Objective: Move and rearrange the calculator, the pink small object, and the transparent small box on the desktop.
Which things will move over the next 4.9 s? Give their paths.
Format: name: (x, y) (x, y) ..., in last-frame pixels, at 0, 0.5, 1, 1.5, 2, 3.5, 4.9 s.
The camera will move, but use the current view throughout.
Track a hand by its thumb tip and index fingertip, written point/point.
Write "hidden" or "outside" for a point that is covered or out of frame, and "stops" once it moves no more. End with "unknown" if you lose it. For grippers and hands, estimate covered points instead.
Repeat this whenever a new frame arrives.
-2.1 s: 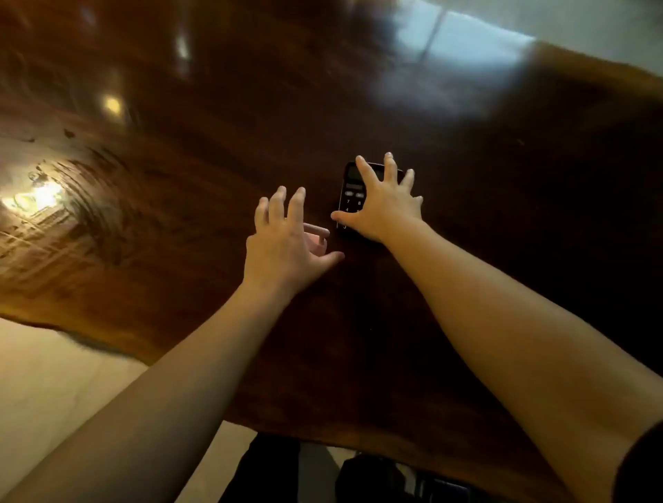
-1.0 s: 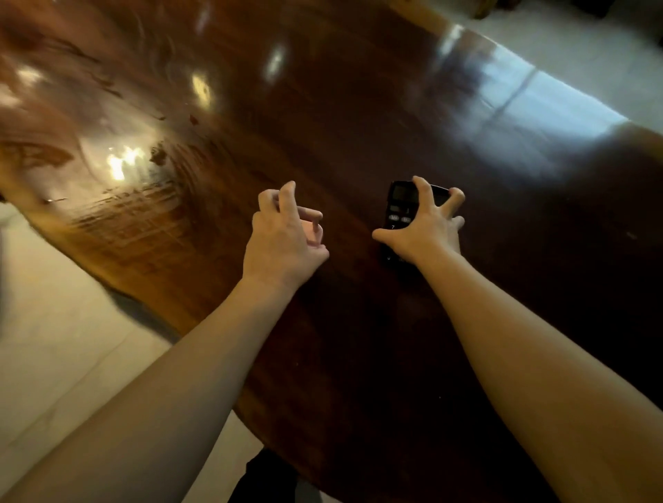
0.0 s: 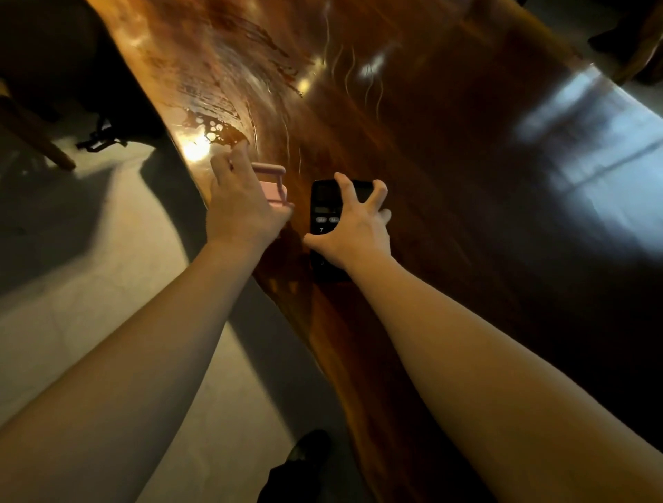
black calculator: (344, 228) (337, 228) (330, 225) stops
small pink toy chair: (264, 191) (265, 191) (289, 211) stops
small transparent box: hidden hidden outside outside outside (439, 271) (411, 248)
left hand: (289, 202)/(246, 142) (295, 196)/(238, 140) (416, 272)/(398, 200) outside outside (382, 326)/(362, 260) (662, 454)/(633, 298)
right hand: (305, 240)/(335, 176) (303, 238)/(343, 180) (437, 289)/(483, 234) outside outside (455, 288)/(450, 250) outside

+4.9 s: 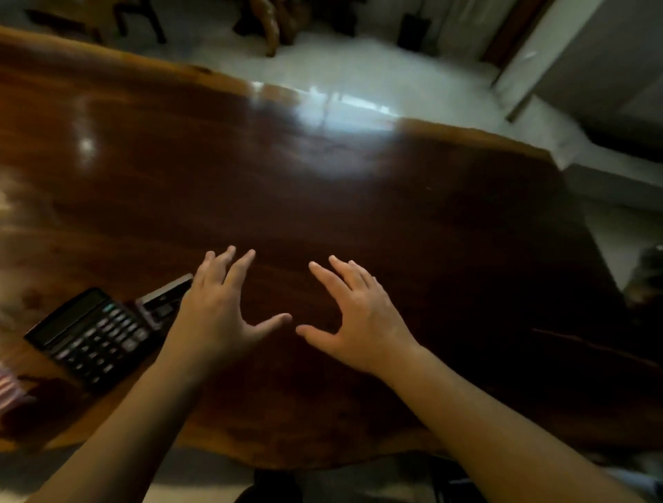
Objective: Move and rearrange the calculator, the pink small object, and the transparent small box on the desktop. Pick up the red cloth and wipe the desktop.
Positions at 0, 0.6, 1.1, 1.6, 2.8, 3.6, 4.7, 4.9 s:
red cloth: hidden outside outside outside outside (476, 363) (435, 326) (418, 316)
left hand: (288, 319)/(249, 251) outside outside outside outside (454, 340)/(451, 329) (359, 407)/(305, 370) (356, 414)/(306, 376)
right hand: (300, 327)/(315, 258) outside outside outside outside (495, 352)/(494, 344) (417, 337)/(415, 306) (400, 328)/(397, 298)

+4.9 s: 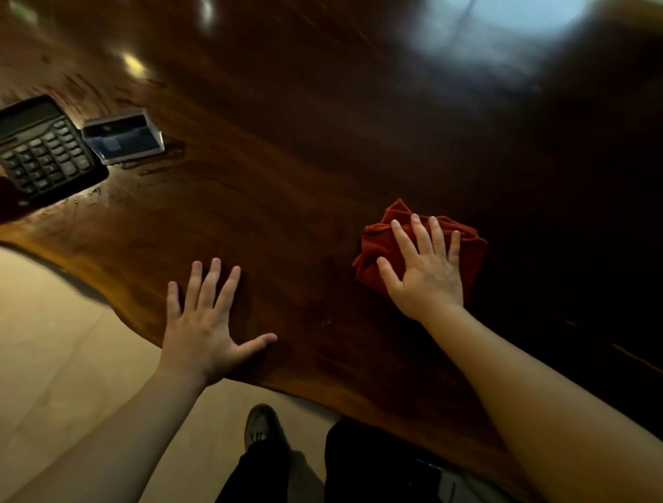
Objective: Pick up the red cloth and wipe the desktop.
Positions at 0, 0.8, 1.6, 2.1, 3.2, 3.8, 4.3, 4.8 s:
red cloth: (418, 254) (306, 308) (437, 299) (348, 230) (451, 294) (343, 239) (339, 325) (330, 320)
left hand: (272, 332)/(235, 268) (260, 328)/(238, 276) (263, 323)/(237, 271) (261, 318)/(232, 265) (256, 318)/(236, 269) (252, 320)/(232, 269) (239, 317)/(227, 267) (91, 329)/(63, 258)
right hand: (381, 259)/(398, 221) (260, 329)/(277, 282) (393, 306)/(416, 269) (300, 246)/(317, 205) (403, 303)/(425, 266) (291, 259)/(309, 216) (287, 364)/(291, 309) (222, 370)/(243, 294)

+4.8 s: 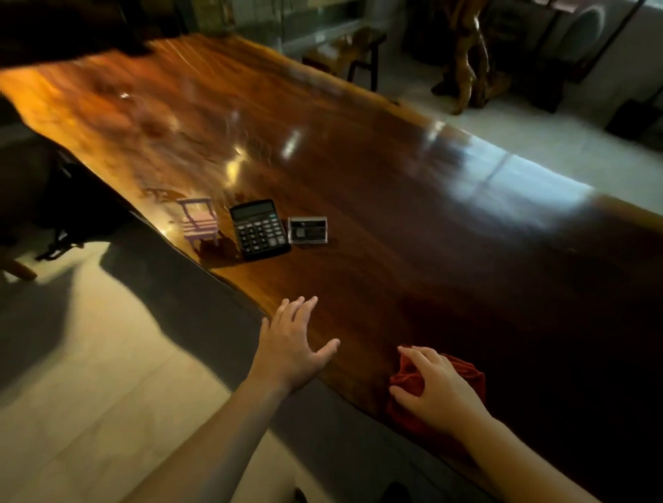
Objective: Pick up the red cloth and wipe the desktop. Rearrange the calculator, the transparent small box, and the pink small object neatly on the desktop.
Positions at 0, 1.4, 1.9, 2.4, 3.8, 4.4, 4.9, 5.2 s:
black calculator: (259, 229) (259, 229) (261, 225) (274, 217) (519, 330) stops
small transparent box: (308, 230) (308, 230) (303, 228) (323, 226) (568, 366) (563, 369) (570, 372) (570, 372)
left hand: (337, 338)/(314, 294) (273, 239)/(256, 187) (271, 251)/(267, 194) (281, 244)/(282, 189) (509, 360)/(554, 311) (513, 361)/(554, 308) (456, 279)/(457, 231) (361, 237)/(351, 195)
right hand: (389, 389)/(399, 342) (308, 227)/(309, 194) (301, 234)/(299, 212) (322, 229)/(321, 211) (573, 370)/(576, 348) (560, 370)/(574, 343) (477, 295)/(502, 271) (394, 254)/(416, 225)

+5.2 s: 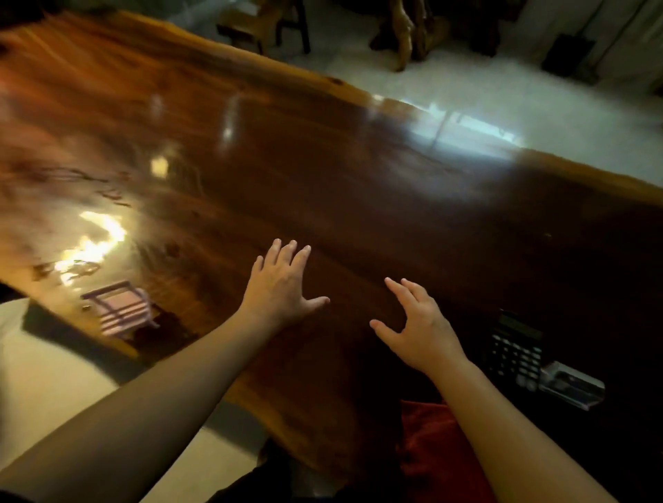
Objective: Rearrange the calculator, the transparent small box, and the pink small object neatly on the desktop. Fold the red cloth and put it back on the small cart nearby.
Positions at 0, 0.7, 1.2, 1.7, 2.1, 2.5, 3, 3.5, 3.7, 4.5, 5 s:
small pink toy chair: (123, 309) (127, 304) (181, 276) (362, 276) (445, 304) (459, 319) (465, 320) stops
left hand: (328, 298)/(305, 243) (150, 314)/(100, 274) (198, 291)/(161, 249) (390, 301)/(374, 253) (477, 335)/(468, 288) (490, 353)/(483, 304) (494, 349)/(475, 292) (466, 374)/(441, 324) (465, 389)/(440, 331) (449, 422)/(422, 370) (438, 433)/(423, 401)
right hand: (373, 320)/(390, 274) (201, 323)/(208, 267) (271, 320)/(287, 266) (439, 342)/(462, 304) (521, 373)/(546, 340) (531, 388)/(554, 356) (533, 403)/(554, 367) (533, 429)/(553, 383) (529, 440)/(556, 391) (490, 437)/(511, 403) (471, 427)/(484, 415)

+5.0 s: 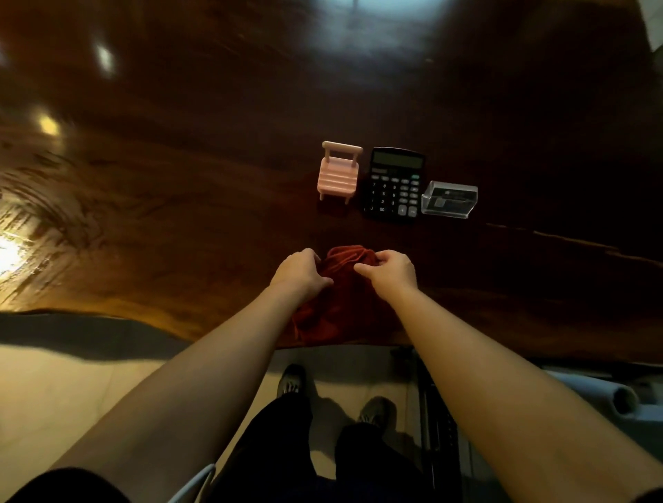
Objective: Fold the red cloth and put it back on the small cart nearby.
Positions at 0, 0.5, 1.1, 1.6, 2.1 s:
red cloth: (344, 297) (346, 301) (553, 418) outside outside
left hand: (332, 280)/(318, 260) (335, 278)/(339, 258) (518, 359)/(536, 357) outside outside
right hand: (358, 264)/(375, 253) (363, 279)/(358, 270) (642, 431)/(620, 398) outside outside

